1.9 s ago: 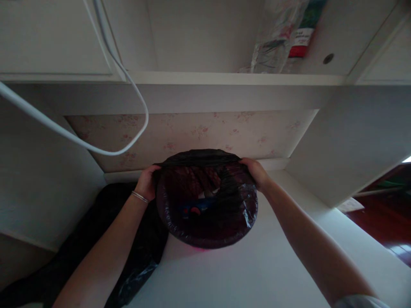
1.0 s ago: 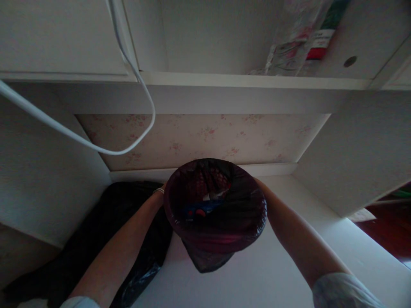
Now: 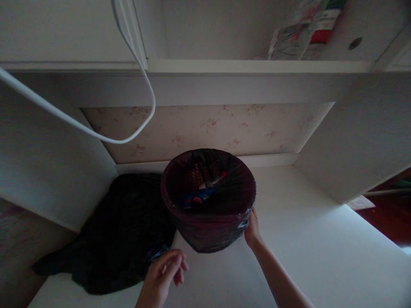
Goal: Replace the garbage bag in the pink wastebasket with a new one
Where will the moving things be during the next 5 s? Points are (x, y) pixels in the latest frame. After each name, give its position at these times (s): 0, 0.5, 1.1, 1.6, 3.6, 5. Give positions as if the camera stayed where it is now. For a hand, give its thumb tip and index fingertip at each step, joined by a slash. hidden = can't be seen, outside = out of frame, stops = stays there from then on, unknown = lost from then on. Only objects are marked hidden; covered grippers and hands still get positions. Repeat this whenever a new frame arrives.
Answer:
filled black garbage bag: (208, 200) (208, 199) (207, 200) (207, 200) (205, 187) (206, 193)
left hand: (181, 257)/(185, 262) (198, 244)/(198, 260) (202, 253)/(206, 260) (203, 254)/(206, 261) unknown
right hand: (245, 205)/(236, 205) (237, 232)/(234, 237) (235, 236)/(230, 240) (235, 236)/(230, 241) (240, 161)/(238, 150) (263, 196)/(255, 168)

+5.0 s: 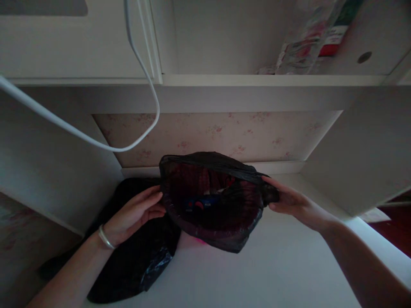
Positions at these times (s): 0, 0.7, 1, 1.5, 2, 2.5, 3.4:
filled black garbage bag: (212, 201) (218, 201) (215, 200) (212, 199) (208, 194) (208, 202) (206, 198)
left hand: (162, 196)/(165, 186) (162, 204)/(163, 197) (155, 202)/(155, 199) (157, 196)/(155, 193) (130, 188)/(126, 185) (168, 206)/(172, 177) (180, 180)/(181, 170)
right hand: (271, 206)/(261, 177) (297, 198)/(291, 174) (299, 224)/(293, 180) (277, 209)/(280, 209) (271, 179)/(288, 193) (260, 234)/(236, 181) (206, 182)/(195, 186)

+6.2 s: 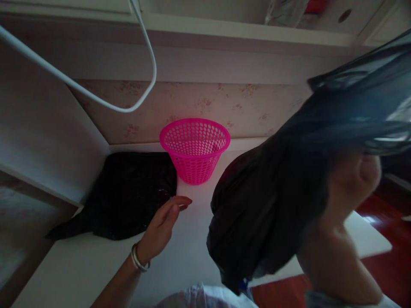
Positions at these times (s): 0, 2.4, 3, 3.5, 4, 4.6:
filled black garbage bag: (273, 197) (188, 199) (206, 199) (201, 196) (199, 197) (212, 228)
right hand: (337, 130)/(314, 151) (307, 195)/(283, 161) (322, 150)/(328, 138) (305, 170)/(280, 157) (296, 186)/(275, 152) (243, 184)/(239, 184)

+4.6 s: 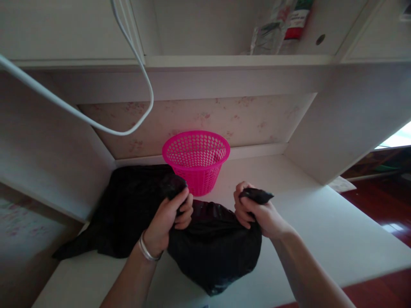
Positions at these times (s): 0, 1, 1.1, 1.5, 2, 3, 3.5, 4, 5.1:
filled black garbage bag: (214, 244) (211, 257) (211, 259) (213, 259) (218, 254) (215, 258) (217, 256) (217, 256) (210, 245)
left hand: (190, 190)/(185, 201) (212, 221)/(214, 221) (212, 216)/(216, 221) (212, 207)/(220, 207) (209, 204)/(212, 210) (212, 242)/(223, 247) (209, 238)/(229, 236) (203, 241)/(229, 244) (196, 218)/(203, 219)
right hand: (242, 197)/(239, 196) (214, 213)/(206, 215) (215, 217)/(206, 218) (221, 206)/(218, 212) (227, 207)/(225, 210) (230, 225)/(219, 213) (231, 217)/(223, 212) (224, 221)/(219, 210) (230, 238)/(230, 246)

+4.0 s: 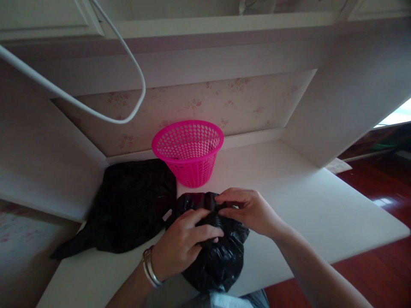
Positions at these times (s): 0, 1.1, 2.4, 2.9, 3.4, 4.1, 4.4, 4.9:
filled black garbage bag: (214, 246) (205, 236) (270, 168) (272, 167) (276, 164) (267, 174) stops
left hand: (196, 234)/(223, 235) (187, 213)/(195, 213) (180, 216)/(185, 222) (181, 217)/(185, 222) (178, 217)/(182, 220) (160, 220)/(164, 222) (147, 230)/(149, 224) (161, 233)/(167, 226)
right hand: (218, 213)/(212, 202) (223, 231)/(223, 239) (291, 135)/(292, 140) (290, 128)/(289, 133) (296, 126)/(294, 130) (298, 137)/(297, 139) (277, 158)/(277, 159) (190, 222)/(192, 225)

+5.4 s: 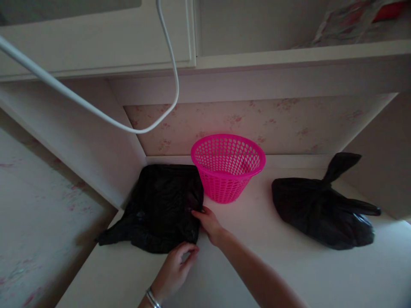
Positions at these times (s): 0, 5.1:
empty black garbage bag: (164, 208) (175, 242)
left hand: (198, 251)/(202, 253) (125, 208)/(128, 197)
right hand: (193, 214)/(192, 208) (234, 254)/(210, 218)

